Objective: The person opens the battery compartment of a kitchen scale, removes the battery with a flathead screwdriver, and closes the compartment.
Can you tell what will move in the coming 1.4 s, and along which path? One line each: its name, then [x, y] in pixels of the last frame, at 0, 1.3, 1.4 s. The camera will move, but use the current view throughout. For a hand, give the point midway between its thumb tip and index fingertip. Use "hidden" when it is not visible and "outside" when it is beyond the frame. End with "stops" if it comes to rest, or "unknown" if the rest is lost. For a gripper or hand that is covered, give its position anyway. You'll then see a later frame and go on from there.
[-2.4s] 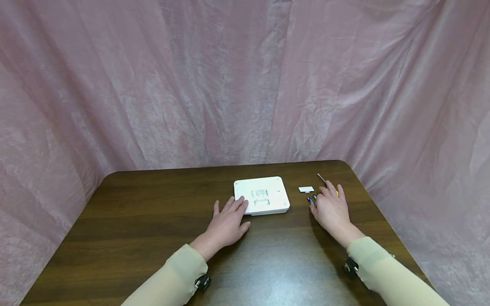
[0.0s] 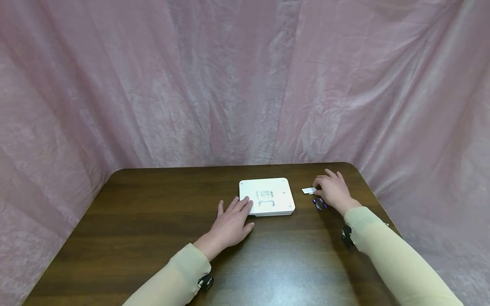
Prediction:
white battery compartment cover: [309, 190] [303, 184] [301, 183]

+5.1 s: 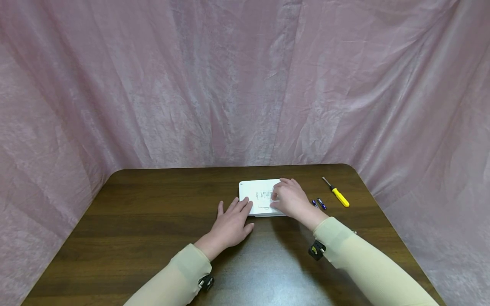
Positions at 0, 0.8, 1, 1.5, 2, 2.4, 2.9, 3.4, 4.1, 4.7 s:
right hand: [270, 204] [269, 196] [268, 195] [266, 194] [272, 194] [277, 197] [279, 202] stops

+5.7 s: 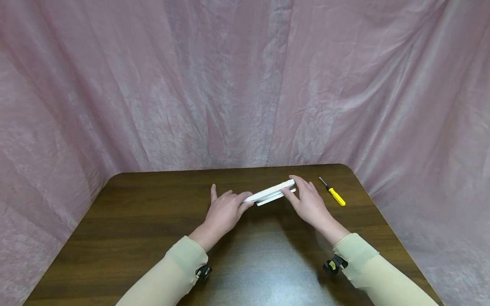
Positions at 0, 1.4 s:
left hand: [251, 199] [240, 196]

